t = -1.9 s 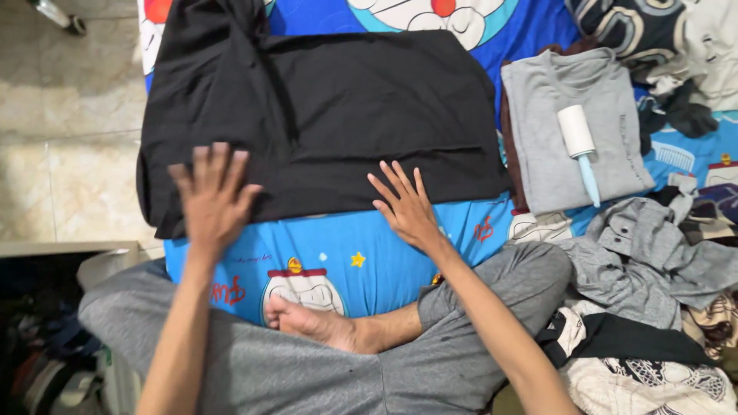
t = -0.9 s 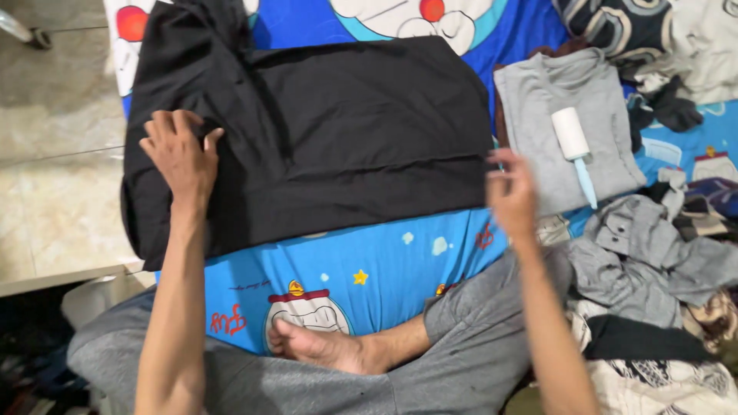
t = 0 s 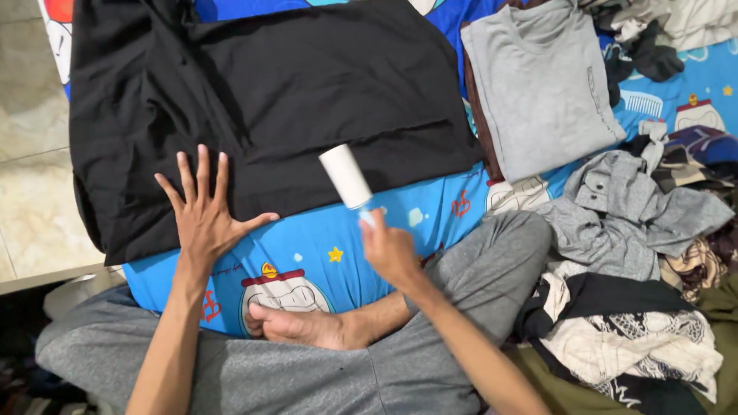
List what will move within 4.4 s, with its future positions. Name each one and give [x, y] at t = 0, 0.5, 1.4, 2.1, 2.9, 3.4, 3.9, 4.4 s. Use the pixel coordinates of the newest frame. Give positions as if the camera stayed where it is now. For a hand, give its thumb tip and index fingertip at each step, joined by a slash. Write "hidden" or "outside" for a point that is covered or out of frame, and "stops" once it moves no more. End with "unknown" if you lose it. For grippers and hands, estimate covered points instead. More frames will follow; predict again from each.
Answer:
white lint roller with light blue handle: [355, 196] [442, 167] [489, 158] [442, 164] [329, 197] [324, 199] [274, 209] [343, 136]
left hand: [276, 217]/[225, 153] [277, 219]/[210, 151] [276, 221]/[212, 151] [279, 219]/[213, 151] [163, 195]/[125, 167] [153, 195]/[117, 170] [140, 197]/[105, 175] [140, 198]/[106, 179]
right hand: [370, 219]/[377, 215] [436, 193]/[450, 194] [473, 185]/[478, 186] [441, 194]/[456, 189] [342, 218]/[349, 218] [348, 214]/[355, 207] [304, 217]/[311, 211] [349, 159]/[360, 160]

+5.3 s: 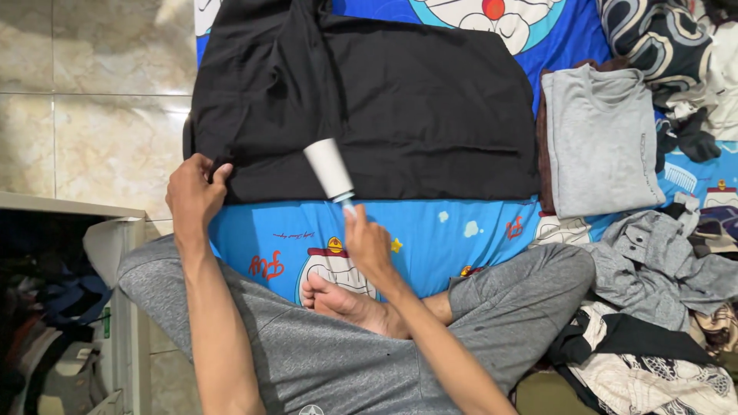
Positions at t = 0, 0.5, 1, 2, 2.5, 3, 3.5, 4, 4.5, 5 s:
white lint roller with light blue handle: [338, 187] [429, 202] [325, 178] [291, 180] [291, 167] [292, 159] [309, 72] [302, 93] [298, 184] [440, 186]
left hand: [230, 167]/[211, 170] [229, 170]/[209, 172] [257, 130]/[234, 127] [252, 128]/[238, 133] [228, 118]/[230, 128] [244, 189]/[206, 150] [244, 191]/[207, 150] [244, 192]/[208, 151] [231, 166]/[208, 170] [223, 163]/[209, 170]
right hand: [349, 213]/[355, 216] [429, 223]/[428, 233] [346, 198]/[350, 188] [312, 195]/[313, 185] [312, 176]/[315, 167] [314, 164]/[320, 159] [329, 90]/[338, 92] [317, 112]/[326, 109] [302, 210]/[312, 212] [435, 206]/[437, 213]

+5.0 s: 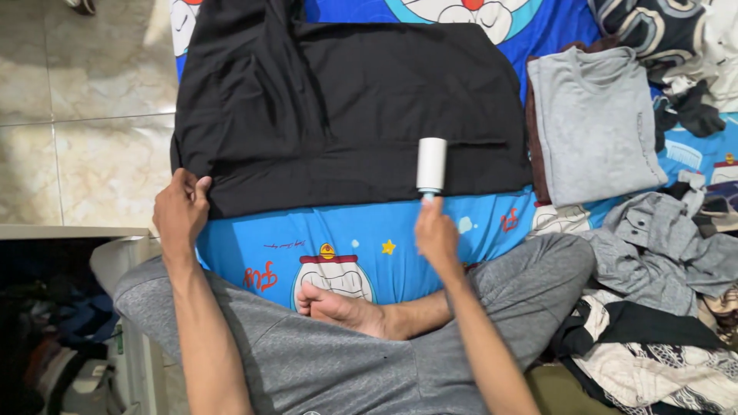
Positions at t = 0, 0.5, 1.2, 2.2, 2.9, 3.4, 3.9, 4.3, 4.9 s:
white lint roller with light blue handle: [430, 182] [403, 189] [406, 169] [269, 146] [293, 253] [379, 257] stops
black long-sleeved shirt: [344, 118] [344, 118] [344, 118] [344, 118] [344, 118] [344, 118] [351, 131] [344, 133] [334, 124]
left hand: [208, 180]/[195, 188] [206, 175]/[190, 189] [194, 165]/[188, 178] [258, 228]/[181, 171] [212, 202]/[187, 188] [252, 142]/[235, 133] [272, 148]/[245, 133] [270, 151]/[243, 134] [270, 151]/[224, 125]
right hand: [426, 204]/[429, 210] [414, 214]/[420, 214] [417, 197]/[420, 191] [288, 153]/[289, 147] [316, 251]/[309, 240] [344, 167]/[342, 148] outside outside outside

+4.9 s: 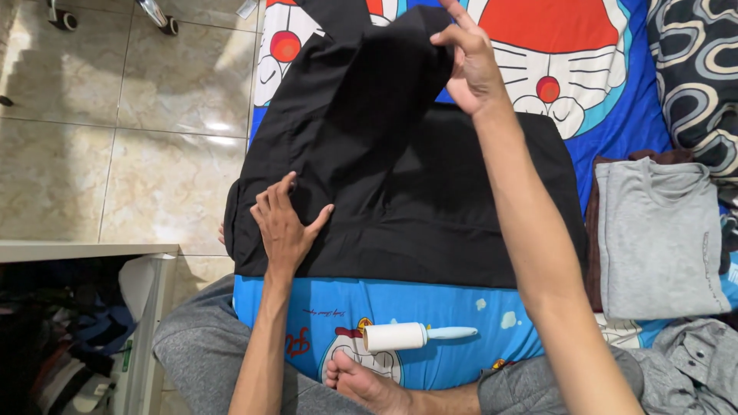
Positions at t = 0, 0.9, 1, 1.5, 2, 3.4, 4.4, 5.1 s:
white lint roller with light blue handle: [416, 335] [416, 335] [416, 335] [416, 335] [448, 230] [413, 64] [424, 76] [483, 7]
black long-sleeved shirt: [398, 188] [413, 193] stops
left hand: [329, 205]/[292, 175] [315, 202]/[294, 177] [313, 201]/[291, 177] [301, 216]/[281, 200] [389, 192]/[360, 140] [386, 211]/[315, 157] stops
right hand: [441, 41]/outside [453, 36]/[451, 18] [443, 56]/[448, 46] [472, 300]/[477, 283] [458, 248]/[459, 233] [425, 95]/[430, 93] [442, 92]/[445, 84] [462, 36]/[471, 48]

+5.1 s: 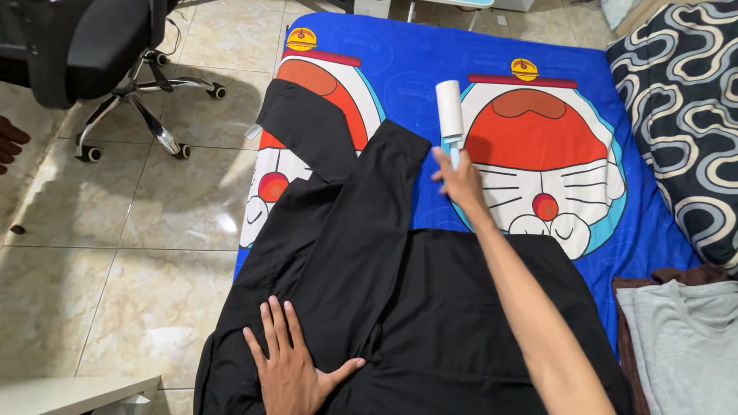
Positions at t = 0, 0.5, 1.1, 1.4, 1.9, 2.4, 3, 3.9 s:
white lint roller with light blue handle: [452, 128] [420, 140] [390, 194] [371, 315] [371, 321] [382, 309] [379, 240] [473, 382]
left hand: [362, 360]/[281, 303] [362, 359]/[281, 301] [364, 368]/[279, 305] [360, 377]/[281, 302] [355, 377]/[283, 302] [340, 403]/[276, 308] [331, 402]/[279, 301] [308, 367]/[271, 292]
right hand: [437, 152]/[449, 160] [416, 169]/[431, 169] [410, 211]/[418, 211] [398, 317]/[404, 307] [396, 333]/[405, 323] [400, 329]/[410, 329] [398, 252]/[410, 248] [499, 397]/[492, 368]

